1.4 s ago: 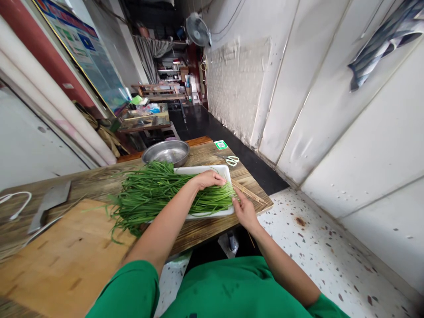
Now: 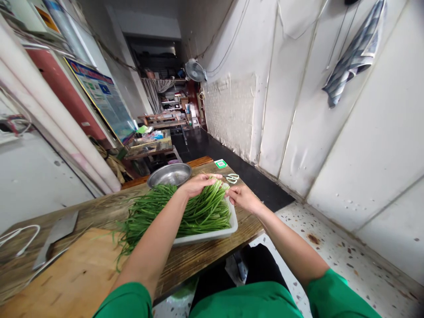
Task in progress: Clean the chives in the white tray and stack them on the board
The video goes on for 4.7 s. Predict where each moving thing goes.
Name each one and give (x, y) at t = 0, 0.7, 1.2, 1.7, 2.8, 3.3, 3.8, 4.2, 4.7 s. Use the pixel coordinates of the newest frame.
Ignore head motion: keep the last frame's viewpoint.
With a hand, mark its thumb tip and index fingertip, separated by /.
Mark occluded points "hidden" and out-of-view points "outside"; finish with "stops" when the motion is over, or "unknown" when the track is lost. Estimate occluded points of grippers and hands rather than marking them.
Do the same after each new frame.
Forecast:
skewered bunch of chives: (201, 196) (196, 190) (204, 196) (209, 199) (192, 106) (179, 146) (203, 148) (192, 154) (184, 154)
left hand: (216, 183)/(219, 184) (197, 183)/(207, 188) unknown
right hand: (226, 192)/(227, 202) (222, 169)/(221, 173) (239, 183)/(238, 187) (227, 191)/(231, 196) (200, 51)/(210, 59) (169, 91)/(191, 99) (202, 104)/(218, 102) (184, 96)/(203, 111) (201, 109)/(204, 112)

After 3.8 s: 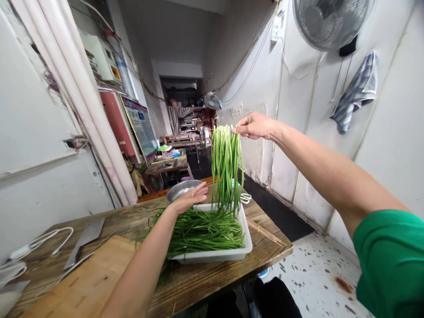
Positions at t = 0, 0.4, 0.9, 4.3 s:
skewered bunch of chives: (227, 166) (216, 171) (209, 170) (133, 258)
left hand: (205, 198)/(208, 183) (220, 183)/(223, 172) (211, 185)/(217, 181) (205, 225)/(209, 216)
right hand: (232, 135)/(244, 133) (222, 130)/(234, 140) (231, 138)/(233, 140) (275, 228)/(274, 229)

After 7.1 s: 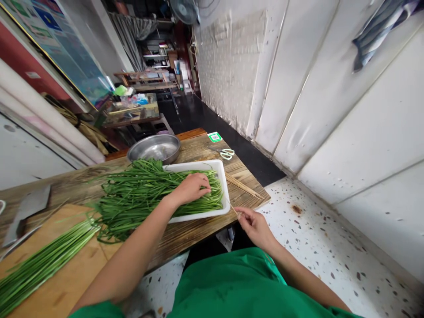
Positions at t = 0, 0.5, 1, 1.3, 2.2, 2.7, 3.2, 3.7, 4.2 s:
thin bamboo skewer: (237, 214) (238, 215) (237, 215) (237, 215) (239, 223) (237, 224) (235, 224) (234, 223) (230, 222)
left hand: (211, 192)/(211, 193) (199, 199)/(201, 181) (183, 176)/(184, 176) (197, 190)/(198, 192) (211, 183)/(213, 186) (211, 182)/(214, 183) (211, 183)/(213, 185) (210, 183)/(211, 188) (209, 184)/(210, 188)
right hand: (238, 216)/(233, 211) (240, 218)/(234, 212) (238, 217)/(233, 212) (237, 216)/(233, 210) (232, 215)/(225, 204) (230, 215)/(224, 203) (229, 215)/(224, 203) (229, 215)/(224, 203) (225, 215)/(221, 203)

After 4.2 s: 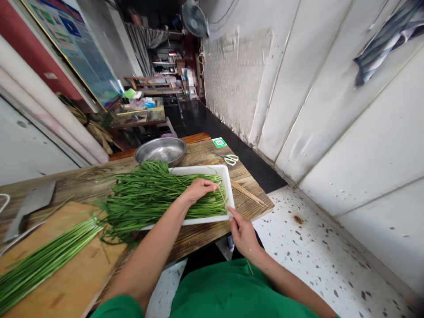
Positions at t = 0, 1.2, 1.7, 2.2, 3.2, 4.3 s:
small bunch of chive stalks: (200, 197) (206, 204) (206, 204) (205, 204) (205, 205) (206, 208)
left hand: (216, 188)/(217, 192) (225, 200)/(225, 201) (223, 187)/(223, 188) (223, 187)/(224, 188) (222, 186)/(223, 189) (228, 200)/(228, 203)
right hand: (232, 220)/(227, 208) (237, 223)/(236, 206) (238, 221)/(235, 205) (238, 221)/(235, 205) (237, 222)/(235, 206) (234, 210)/(233, 195)

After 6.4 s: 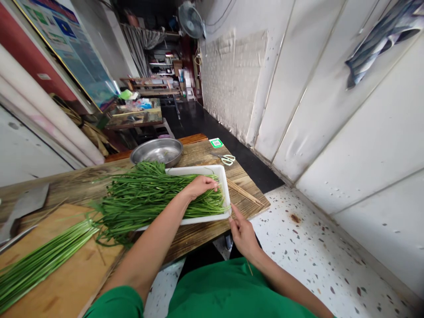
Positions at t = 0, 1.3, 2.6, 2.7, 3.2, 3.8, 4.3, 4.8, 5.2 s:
thin bamboo skewer: (238, 231) (233, 224) (237, 233) (238, 232) (238, 230) (237, 232) (235, 226) (236, 234) (237, 232)
left hand: (219, 185)/(217, 191) (220, 195)/(222, 197) (218, 187)/(219, 185) (218, 187)/(219, 185) (219, 187)/(218, 185) (219, 188)/(218, 188) (223, 198)/(224, 196) (217, 196)/(219, 194) (219, 185)/(219, 187)
right hand: (231, 220)/(230, 205) (228, 210)/(228, 195) (230, 219)/(231, 203) (231, 219)/(231, 202) (231, 217)/(231, 202) (230, 217)/(231, 202) (229, 211)/(233, 194) (230, 219)/(233, 202) (231, 217)/(232, 201)

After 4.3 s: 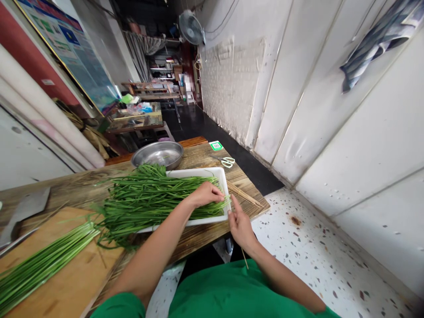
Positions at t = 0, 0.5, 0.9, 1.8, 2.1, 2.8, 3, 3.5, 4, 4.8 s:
left hand: (224, 199)/(224, 198) (217, 198)/(219, 196) (219, 187)/(219, 189) (220, 186)/(220, 187) (220, 187)/(220, 187) (222, 194)/(224, 195) (219, 192)/(220, 190) (224, 192)/(224, 195) (223, 186)/(223, 192) (220, 182)/(218, 191)

